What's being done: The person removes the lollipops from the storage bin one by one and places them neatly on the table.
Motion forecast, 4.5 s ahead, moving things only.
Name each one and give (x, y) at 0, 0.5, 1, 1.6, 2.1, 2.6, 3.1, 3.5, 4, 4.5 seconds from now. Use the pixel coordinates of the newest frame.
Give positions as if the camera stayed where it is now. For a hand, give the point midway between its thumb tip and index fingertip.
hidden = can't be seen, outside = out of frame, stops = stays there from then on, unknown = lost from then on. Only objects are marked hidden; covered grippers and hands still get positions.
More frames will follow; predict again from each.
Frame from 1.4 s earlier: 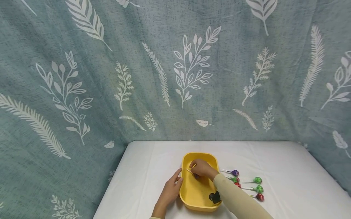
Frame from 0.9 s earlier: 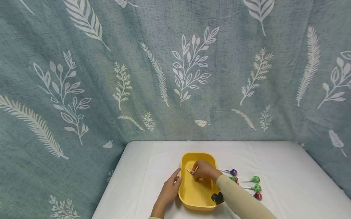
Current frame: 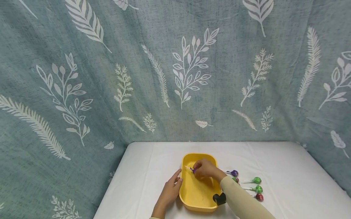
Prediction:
purple lollipop: (193, 170) (196, 166) (200, 165) (207, 166) (219, 170) (232, 172) (248, 181) (254, 189) (260, 201) (259, 204)
right hand: (199, 170) (201, 164) (205, 163) (212, 163) (224, 167) (238, 169) (253, 177) (258, 184) (263, 196) (263, 200)

